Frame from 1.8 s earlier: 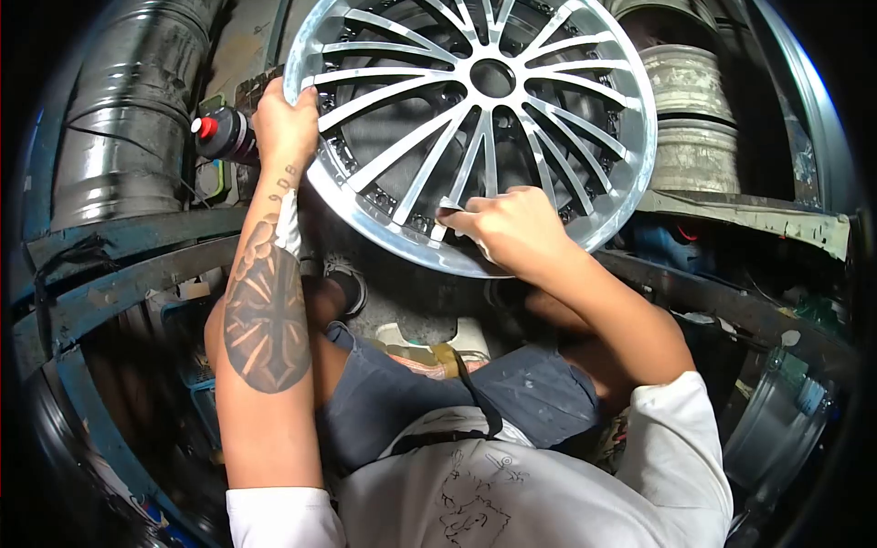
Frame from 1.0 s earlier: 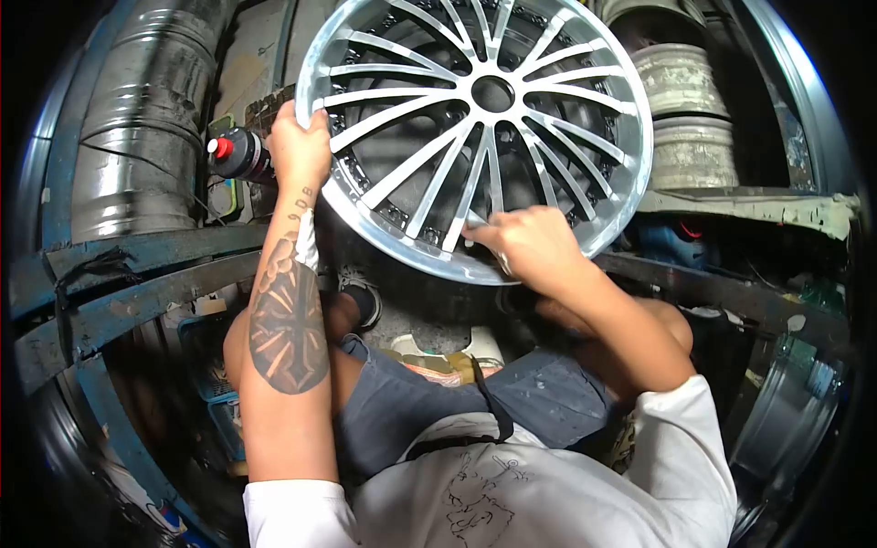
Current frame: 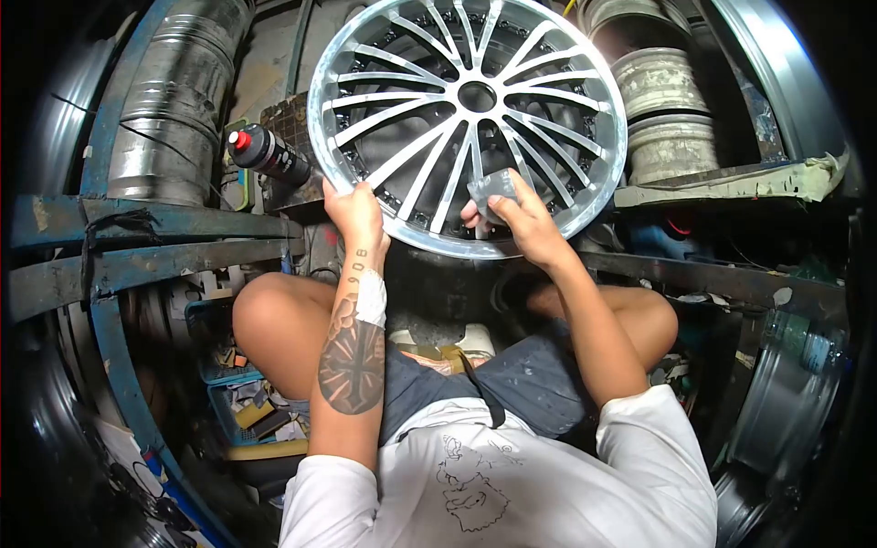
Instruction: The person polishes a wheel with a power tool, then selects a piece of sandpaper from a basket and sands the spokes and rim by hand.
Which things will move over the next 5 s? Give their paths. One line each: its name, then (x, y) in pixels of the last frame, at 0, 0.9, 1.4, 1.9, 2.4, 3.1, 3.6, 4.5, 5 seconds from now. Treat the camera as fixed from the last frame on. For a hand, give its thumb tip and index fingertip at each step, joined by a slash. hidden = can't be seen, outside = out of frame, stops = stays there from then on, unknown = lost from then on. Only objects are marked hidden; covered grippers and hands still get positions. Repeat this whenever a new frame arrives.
folded piece of sandpaper: (493, 192) (441, 215) (447, 220) (441, 210) (444, 212) (439, 215) (438, 213) (446, 215) (457, 218)
right hand: (485, 199)/(477, 193) (465, 228)/(445, 219) (470, 231)/(440, 225) (465, 225)/(434, 220) (466, 229)/(445, 226) (457, 232)/(433, 225) (454, 228)/(432, 223) (468, 227)/(440, 226) (479, 227)/(455, 224)

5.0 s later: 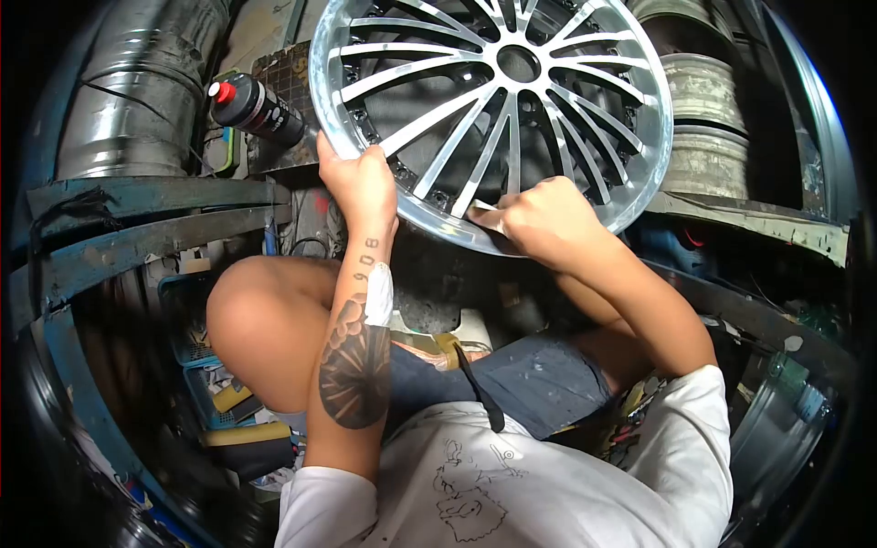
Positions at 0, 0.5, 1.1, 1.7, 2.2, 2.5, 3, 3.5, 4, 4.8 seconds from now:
silver multi-spoke wheel: (506, 84) (502, 83) (501, 82) (511, 85) (524, 75) (513, 69) (499, 70) (498, 72) (493, 73) (484, 71)
folded piece of sandpaper: (485, 208) (474, 212) (478, 213) (645, 156) (615, 144) (598, 138) (490, 163) (467, 165) (462, 145) (436, 143)
left hand: (373, 147)/(352, 116) (370, 146)/(351, 116) (369, 146)/(350, 117) (369, 144)/(351, 119) (375, 141)/(349, 119) (361, 121)/(340, 87) (345, 108)/(327, 86) (343, 106)/(329, 84) (343, 103)/(326, 81) (339, 90)/(330, 79)
right hand: (512, 222)/(482, 214) (494, 224)/(465, 218) (499, 222)/(470, 211) (641, 150)/(633, 118) (605, 128)/(588, 115) (592, 128)/(576, 125) (469, 171)/(474, 157) (447, 162)/(468, 174) (457, 167)/(449, 139) (465, 175)/(434, 154)

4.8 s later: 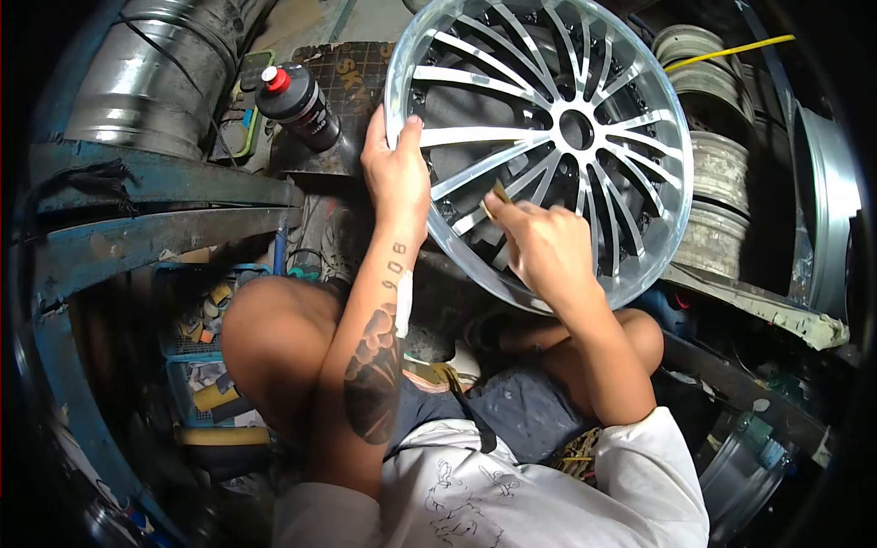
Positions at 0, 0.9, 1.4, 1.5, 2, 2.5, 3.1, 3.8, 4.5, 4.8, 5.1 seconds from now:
folded piece of sandpaper: (497, 197) (532, 172) (507, 210) (496, 201) (507, 203) (496, 201) (510, 220) (507, 214) stops
left hand: (413, 118)/(400, 100) (415, 116)/(408, 100) (415, 120)/(401, 99) (414, 126)/(402, 103) (420, 124)/(407, 101) (415, 121)/(401, 100) (417, 124)/(404, 98) (419, 122)/(414, 102) (422, 122)/(423, 105) (429, 125)/(425, 103) (427, 133)/(423, 99)
right hand: (518, 234)/(494, 208) (543, 212)/(519, 180) (523, 244)/(497, 220) (510, 235)/(489, 214) (521, 234)/(499, 208) (514, 238)/(491, 209) (512, 246)/(517, 232) (514, 244)/(495, 221) (513, 237)/(492, 215) (515, 238)/(492, 211) (513, 238)/(498, 218)

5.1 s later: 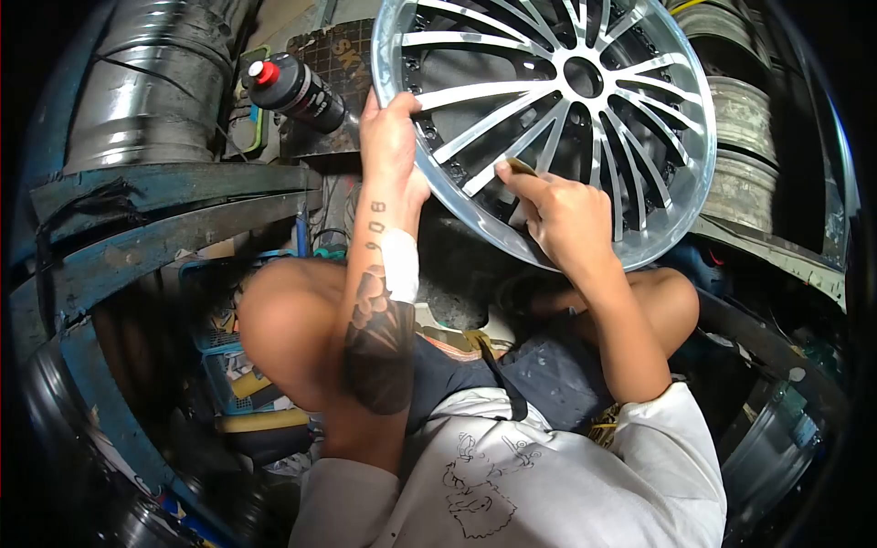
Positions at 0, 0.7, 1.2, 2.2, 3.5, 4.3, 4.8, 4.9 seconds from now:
folded piece of sandpaper: (519, 167) (516, 168) (522, 165) (515, 173) (502, 185) (507, 182) (534, 188) (545, 187)
left hand: (421, 98)/(413, 65) (414, 97)/(413, 76) (415, 100)/(413, 74) (418, 95)/(417, 77) (410, 97)/(413, 84) stops
right hand: (525, 194)/(506, 175) (524, 192)/(502, 173) (533, 197)/(511, 178) (528, 202)/(503, 181) (522, 208)/(496, 192) (529, 207)/(497, 188) (541, 195)/(520, 171) (543, 198)/(520, 176)

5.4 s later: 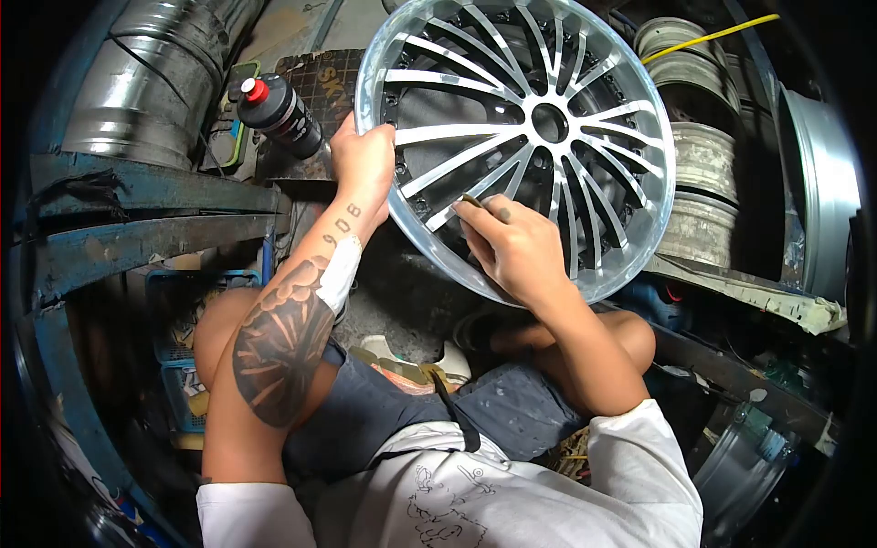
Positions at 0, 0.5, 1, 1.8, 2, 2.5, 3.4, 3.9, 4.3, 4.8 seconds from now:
folded piece of sandpaper: (473, 204) (471, 209) (475, 203) (472, 194) (462, 200) (465, 200) (476, 210) (457, 209) (468, 223) (449, 212)
right hand: (470, 227)/(460, 207) (482, 235)/(460, 214) (479, 230)/(460, 208) (492, 228)/(468, 203) (488, 235)/(456, 209) (481, 226)/(455, 206) (491, 231)/(472, 211) (481, 244)/(453, 217) (493, 247)/(466, 229) (477, 249)/(441, 226)

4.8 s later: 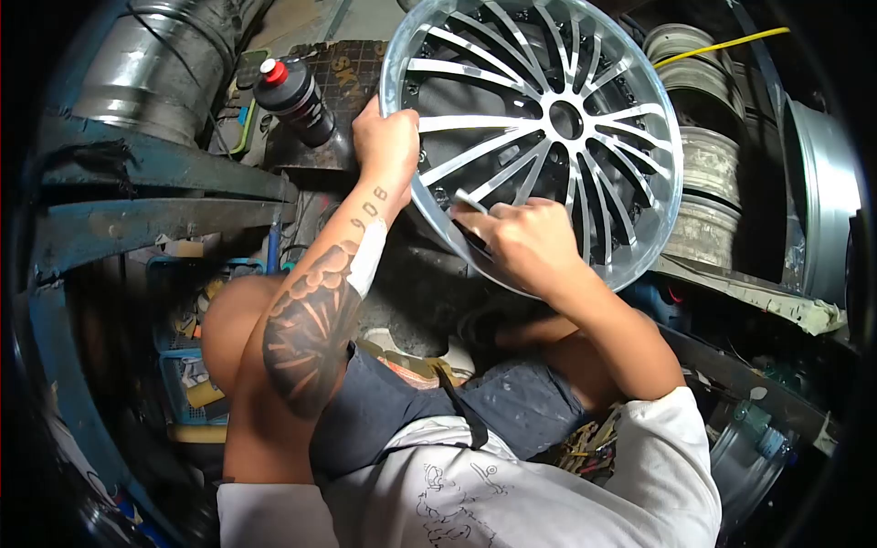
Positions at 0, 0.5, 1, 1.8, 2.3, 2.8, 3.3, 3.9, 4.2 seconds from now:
folded piece of sandpaper: (469, 203) (469, 206) (469, 206) (529, 193) (546, 218) (522, 201) (476, 203) (463, 199) (464, 202)
left hand: (408, 122)/(413, 111) (404, 124)/(410, 108) (407, 121)/(412, 104) (404, 117)/(411, 107) (408, 122)/(410, 110) (408, 121)/(404, 104) (401, 104)/(411, 92) stops
right hand: (495, 240)/(460, 216) (489, 242)/(458, 215) (491, 239)/(464, 213) (524, 226)/(503, 193) (542, 217)/(521, 197) (512, 218)/(520, 212) (499, 233)/(474, 210) stops

